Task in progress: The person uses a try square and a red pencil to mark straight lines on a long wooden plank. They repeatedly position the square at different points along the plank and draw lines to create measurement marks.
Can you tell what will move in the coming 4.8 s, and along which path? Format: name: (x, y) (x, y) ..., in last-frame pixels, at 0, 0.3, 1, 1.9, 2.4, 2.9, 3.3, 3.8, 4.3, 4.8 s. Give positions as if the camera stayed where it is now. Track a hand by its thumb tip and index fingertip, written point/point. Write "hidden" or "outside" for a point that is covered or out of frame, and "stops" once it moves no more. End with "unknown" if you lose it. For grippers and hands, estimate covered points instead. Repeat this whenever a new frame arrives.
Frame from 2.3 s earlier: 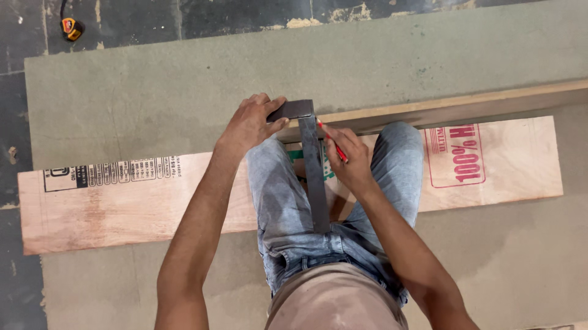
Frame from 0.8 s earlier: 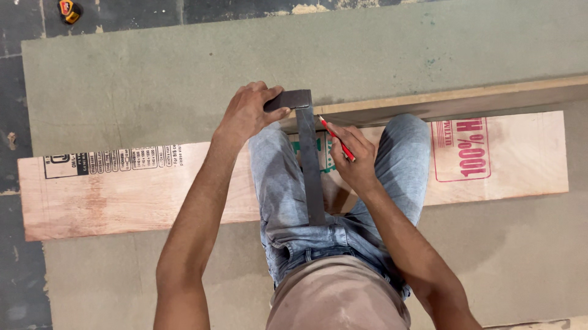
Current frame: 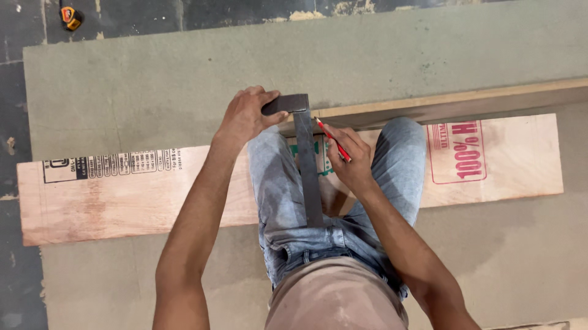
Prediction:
dark metal try square: (304, 130) (305, 131) (305, 131) (305, 131) (305, 131) (305, 131) (301, 131) (299, 131) (401, 111) (470, 37)
red pencil: (334, 140) (331, 141) (332, 143) (328, 137) (334, 149) (326, 136) (338, 164) (314, 176) (408, 163) (458, 104)
long brown MDF plank: (459, 105) (459, 105) (459, 105) (459, 105) (459, 105) (459, 105) (459, 105) (459, 105) (527, 102) outside
left hand: (285, 117)/(277, 94) (285, 117)/(278, 95) (286, 117)/(279, 94) (285, 118)/(280, 96) (285, 118)/(278, 95) (285, 119)/(278, 95) (283, 122)/(274, 96) (279, 123)/(270, 100) (358, 117)/(348, 101) (376, 123)/(365, 116)
right hand: (331, 139)/(326, 124) (328, 140)/(323, 125) (330, 144)/(325, 128) (324, 136)/(319, 120) (332, 147)/(326, 132) (322, 136)/(318, 120) (329, 159)/(326, 145) (301, 168)/(291, 169) (393, 168)/(394, 161) (443, 95)/(454, 96)

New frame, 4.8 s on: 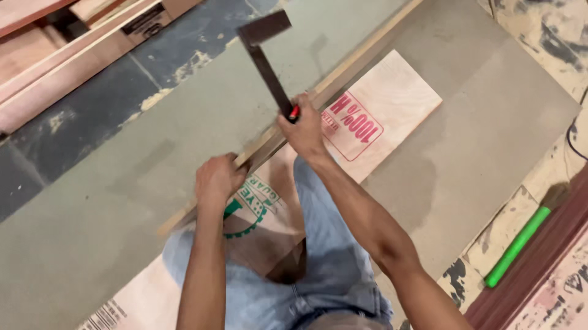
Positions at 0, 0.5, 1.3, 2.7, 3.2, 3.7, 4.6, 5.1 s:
dark metal try square: (260, 60) (257, 67) (256, 114) (158, 270) outside outside outside (74, 305)
red pencil: (295, 111) (288, 97) (274, 146) (116, 283) outside outside outside (72, 287)
long brown MDF plank: (372, 53) outside outside (222, 125) (134, 171) (126, 148) (112, 161) (119, 169)
left hand: (248, 166)/(238, 165) (248, 159)/(242, 148) (256, 182)/(255, 177) (212, 203)/(233, 169) (111, 288)/(138, 237) (91, 302)/(108, 285) (69, 289)/(114, 294) (85, 286)/(111, 280)
right hand: (278, 112)/(288, 107) (273, 106)/(284, 95) (248, 140)/(275, 137) (115, 252)/(123, 267) outside outside (3, 306)/(11, 296) (81, 281)/(89, 277)

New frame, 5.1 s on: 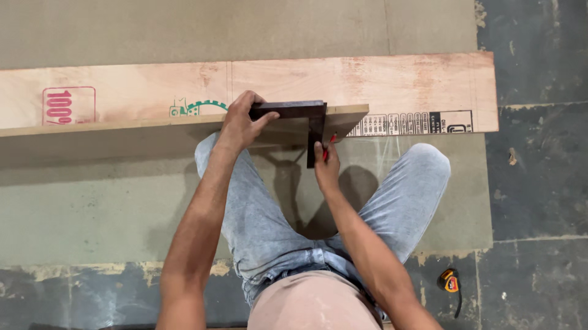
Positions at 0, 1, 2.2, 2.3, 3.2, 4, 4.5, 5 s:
dark metal try square: (316, 123) (316, 114) (318, 113) stops
red pencil: (329, 148) (340, 128) (333, 126) (330, 126) (334, 124) (327, 133) (329, 130) (342, 128)
right hand: (318, 145)/(319, 147) (341, 143)/(344, 125) (335, 152)/(334, 120) (334, 150)/(333, 121) (334, 149)/(336, 121) (328, 162)/(329, 130) (334, 150)/(332, 135) (344, 140)/(346, 127)

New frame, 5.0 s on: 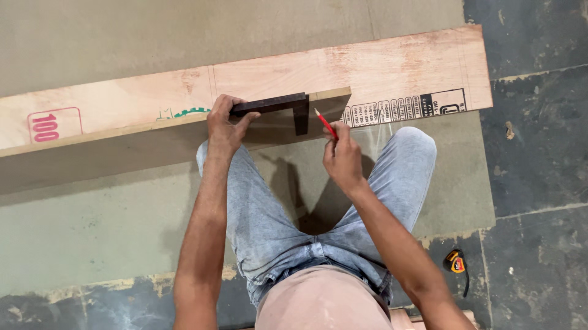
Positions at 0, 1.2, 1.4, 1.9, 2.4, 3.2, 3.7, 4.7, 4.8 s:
red pencil: (327, 126) (313, 136) (317, 115) (343, 128) (328, 126) (325, 118) stops
right hand: (331, 138)/(331, 124) (320, 156)/(313, 127) (326, 143)/(321, 107) (339, 135)/(339, 122) (329, 141)/(331, 110) (327, 139)/(326, 109) stops

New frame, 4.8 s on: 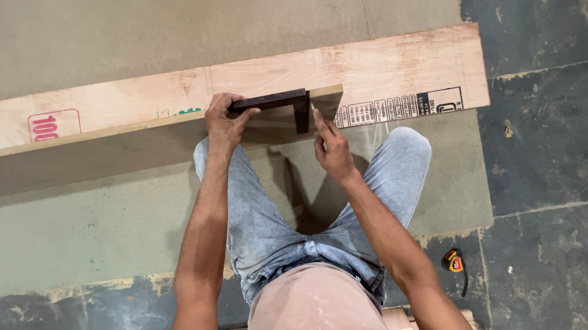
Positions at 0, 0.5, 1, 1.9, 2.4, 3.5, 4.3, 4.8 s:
dark metal try square: (301, 105) (300, 106) (301, 106) (300, 106) (301, 106) (292, 108) (341, 110) (365, 92)
red pencil: (316, 116) (316, 116) (315, 129) (331, 96) (317, 117) (347, 127) (361, 151) (379, 139)
left hand: (259, 111)/(243, 102) (257, 111)/(242, 101) (259, 112)/(242, 102) (258, 111)/(240, 102) (258, 112)/(242, 102) (247, 109)/(230, 102) (200, 127)/(186, 118) (216, 129)/(204, 121)
right hand: (319, 139)/(316, 109) (318, 138)/(317, 107) (319, 149)/(314, 121) (335, 121)/(334, 84) (320, 139)/(318, 109) (339, 123)/(339, 123) (348, 140)/(341, 153) (365, 124)/(357, 135)

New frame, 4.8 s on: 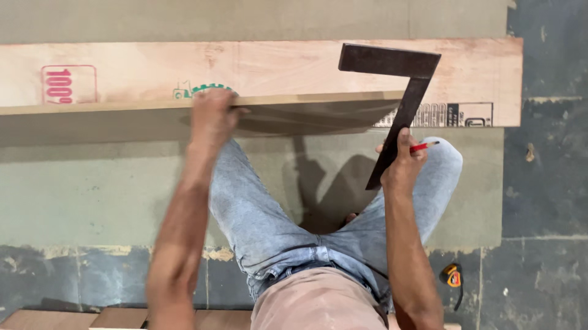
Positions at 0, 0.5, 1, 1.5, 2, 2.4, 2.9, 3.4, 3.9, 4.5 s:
dark metal try square: (413, 96) (482, 96) (409, 96) (351, 112) (328, 118) (326, 119) (325, 114) stops
red pencil: (418, 148) (479, 160) (421, 149) (366, 153) (334, 145) (343, 136) (345, 130) (341, 124) (341, 128) (346, 133)
long brown MDF plank: (147, 120) (231, 139) (310, 135) (320, 131) (338, 126) stops
left hand: (247, 112)/(237, 101) (413, 120)/(412, 112) (237, 144)/(216, 132) (299, 128)/(278, 107) (286, 116)/(267, 103) (282, 118)/(263, 107) (281, 114)/(265, 103) stops
right hand: (407, 130)/(394, 140) (463, 134)/(453, 140) (409, 132)/(399, 144) (350, 138)/(350, 155) (327, 135)/(333, 144) (341, 145)/(341, 129) (345, 143)/(348, 120) (341, 141)/(343, 118) (340, 143)/(342, 121) (346, 142)/(348, 119)

